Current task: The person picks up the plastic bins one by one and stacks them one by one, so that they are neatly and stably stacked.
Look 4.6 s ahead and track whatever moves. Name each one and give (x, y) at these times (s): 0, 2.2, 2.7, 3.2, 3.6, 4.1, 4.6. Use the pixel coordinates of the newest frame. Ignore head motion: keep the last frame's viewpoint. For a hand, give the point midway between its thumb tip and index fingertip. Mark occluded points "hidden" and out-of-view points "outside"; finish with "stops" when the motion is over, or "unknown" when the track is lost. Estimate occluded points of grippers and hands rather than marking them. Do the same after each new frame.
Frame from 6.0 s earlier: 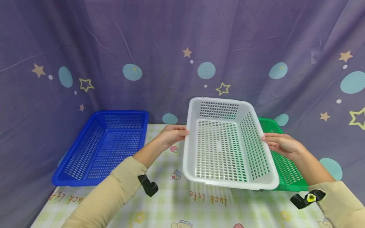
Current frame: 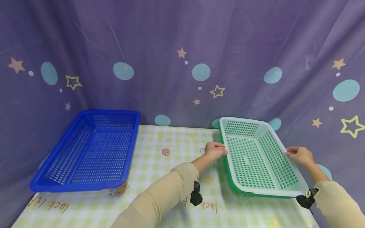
white plastic basket: (257, 156) (253, 158) (245, 159) (236, 158) (225, 158) (224, 158) (218, 157)
green plastic basket: (256, 161) (252, 162) (244, 163) (235, 162) (224, 162) (223, 161) (217, 160)
left hand: (223, 148) (218, 153) (210, 153) (201, 152) (190, 152) (188, 151) (182, 151)

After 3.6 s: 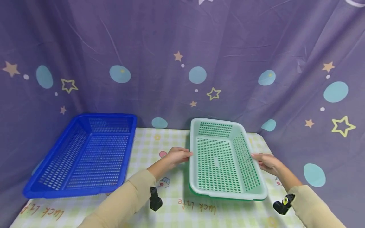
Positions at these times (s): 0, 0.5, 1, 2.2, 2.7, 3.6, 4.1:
white plastic basket: (222, 159) (221, 158) (216, 158) (199, 157) (200, 158) (197, 158) (191, 158)
green plastic basket: (221, 163) (220, 162) (214, 162) (199, 160) (199, 161) (196, 162) (191, 162)
left hand: (188, 153) (186, 153) (180, 153) (164, 154) (164, 155) (162, 155) (156, 155)
right hand: (246, 156) (244, 155) (239, 153) (223, 152) (224, 152) (221, 152) (216, 152)

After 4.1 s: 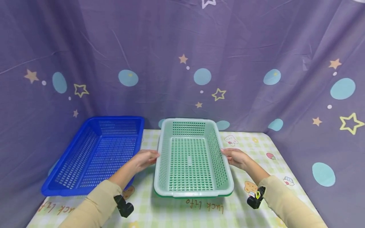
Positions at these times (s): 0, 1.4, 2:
left hand: (157, 155) (150, 153) (136, 145)
right hand: (215, 151) (221, 145) (216, 135)

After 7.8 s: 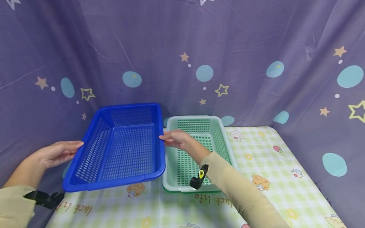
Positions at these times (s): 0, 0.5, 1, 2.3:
blue plastic basket: (122, 146) (125, 143) (131, 140) (171, 137)
left hand: (79, 144) (81, 140) (87, 135) (128, 132)
right hand: (155, 137) (159, 134) (167, 132) (204, 131)

